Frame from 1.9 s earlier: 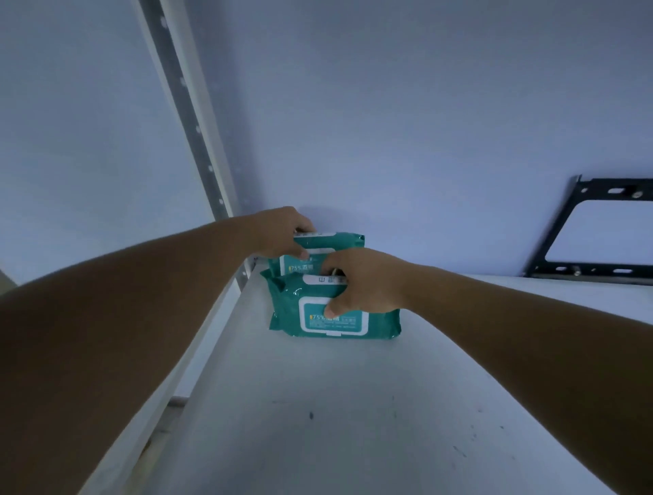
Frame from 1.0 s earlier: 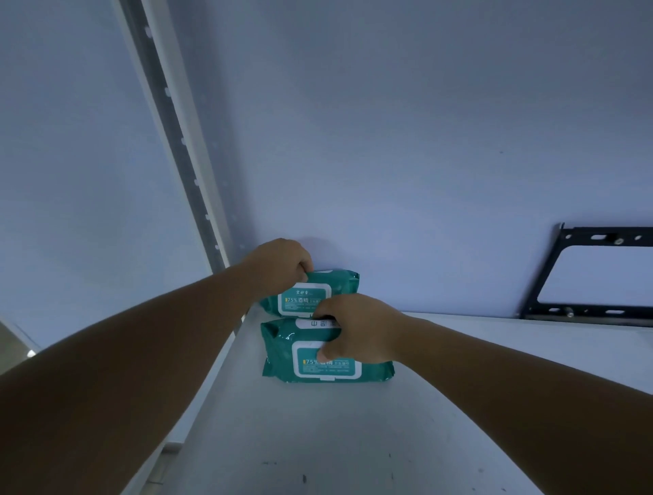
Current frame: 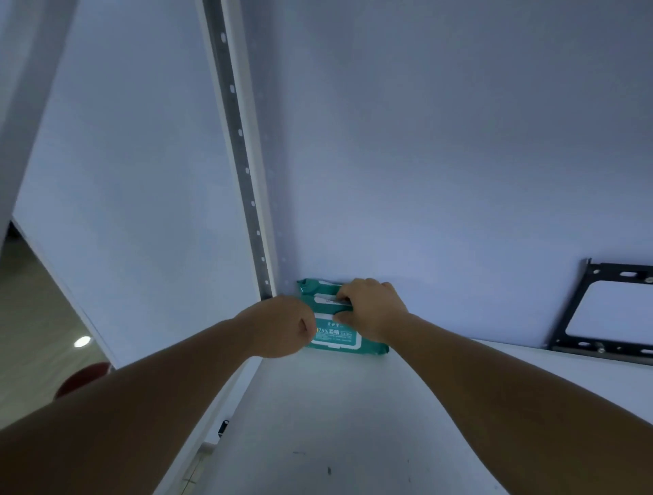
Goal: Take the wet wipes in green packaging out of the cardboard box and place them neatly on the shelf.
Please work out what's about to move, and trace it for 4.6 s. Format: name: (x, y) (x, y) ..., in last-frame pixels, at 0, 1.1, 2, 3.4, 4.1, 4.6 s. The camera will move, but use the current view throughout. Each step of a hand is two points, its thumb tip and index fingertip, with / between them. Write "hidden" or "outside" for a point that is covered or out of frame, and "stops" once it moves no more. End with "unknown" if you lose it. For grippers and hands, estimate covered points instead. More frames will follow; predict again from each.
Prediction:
left hand: (310, 322)/(307, 332) outside unknown
right hand: (336, 310)/(340, 303) outside/(530, 490) unknown

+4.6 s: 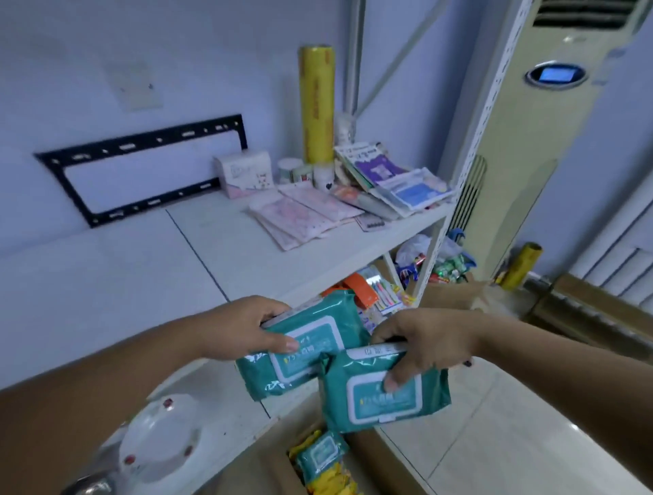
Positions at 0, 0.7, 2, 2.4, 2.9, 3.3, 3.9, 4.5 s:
green wet wipes pack: (303, 346) outside outside outside outside outside outside outside
green wet wipes pack: (385, 389) outside outside outside outside outside outside outside
left hand: (299, 347)/(296, 337) outside outside outside outside outside outside outside
right hand: (384, 387)/(378, 365) outside outside outside outside outside outside outside

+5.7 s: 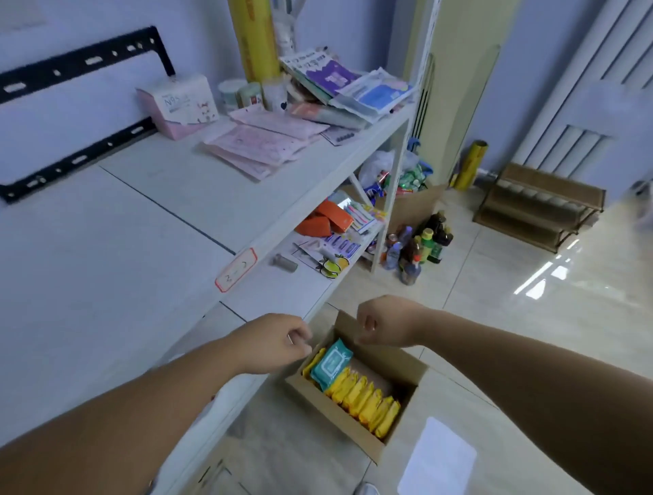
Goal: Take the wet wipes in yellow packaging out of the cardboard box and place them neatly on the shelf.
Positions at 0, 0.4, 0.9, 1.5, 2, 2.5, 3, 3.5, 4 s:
green wet wipes pack: (332, 364) (332, 364) (332, 364) (333, 362) (337, 365) (337, 363) (342, 352) (349, 245) (78, 205)
yellow baby wipes pack: (362, 399) (362, 399) (362, 399) (357, 403) (357, 405) (357, 392) (379, 370) (432, 249) (290, 167)
left hand: (307, 346)/(312, 338) (332, 366)/(330, 361) (330, 371)/(321, 359) (332, 371)/(322, 361) (341, 375)/(334, 366) (338, 374)/(335, 365) (343, 356)/(343, 349) (355, 245)/(353, 237) (55, 202)/(71, 188)
right hand: (357, 337)/(365, 329) (378, 359)/(388, 360) (379, 402)/(380, 394) (366, 400)/(358, 396) (364, 401)/(361, 400) (358, 388)/(362, 392) (381, 356)/(387, 367) (428, 224)/(439, 242) (266, 112)/(304, 150)

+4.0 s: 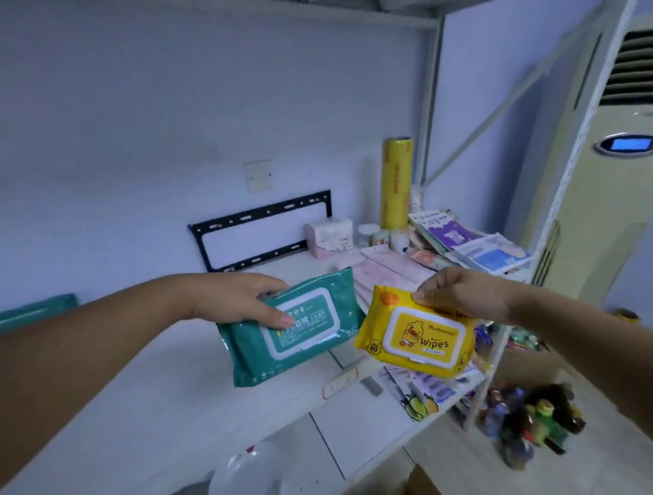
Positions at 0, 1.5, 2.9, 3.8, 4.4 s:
green wet wipes pack: (296, 326) outside (11, 389) (11, 389) (0, 383)
yellow baby wipes pack: (418, 333) (152, 332) (128, 301) (121, 297) (106, 292)
left hand: (291, 324)/(293, 313) outside outside/(18, 357) outside/(17, 358) (7, 374)/(16, 354)
right hand: (411, 296)/(429, 319) (146, 309)/(163, 306) (113, 283)/(126, 290) (141, 275)/(139, 279) (110, 282)/(130, 284)

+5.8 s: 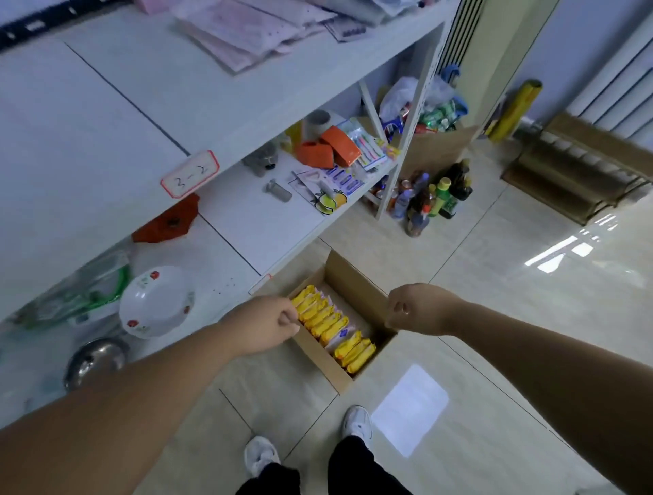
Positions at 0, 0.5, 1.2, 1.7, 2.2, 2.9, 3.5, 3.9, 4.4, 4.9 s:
yellow baby wipes pack: (334, 330) (334, 330) (337, 325) (337, 324) (331, 319) (350, 242) (109, 68) outside outside outside
yellow baby wipes pack: (348, 344) (348, 344) (344, 344) (340, 340) (343, 335) (387, 265) (289, 60) outside outside outside
left hand: (297, 326)/(297, 320) (330, 337)/(325, 332) (334, 339)/(328, 325) (331, 335)/(328, 328) (327, 324)/(325, 321) (343, 244)/(342, 241) (74, 71)/(67, 69) outside outside outside
right hand: (385, 324)/(395, 318) (365, 332)/(365, 324) (351, 343)/(347, 333) (346, 338)/(344, 327) (349, 330)/(351, 329) (401, 249)/(404, 252) outside/(323, 10) outside outside outside

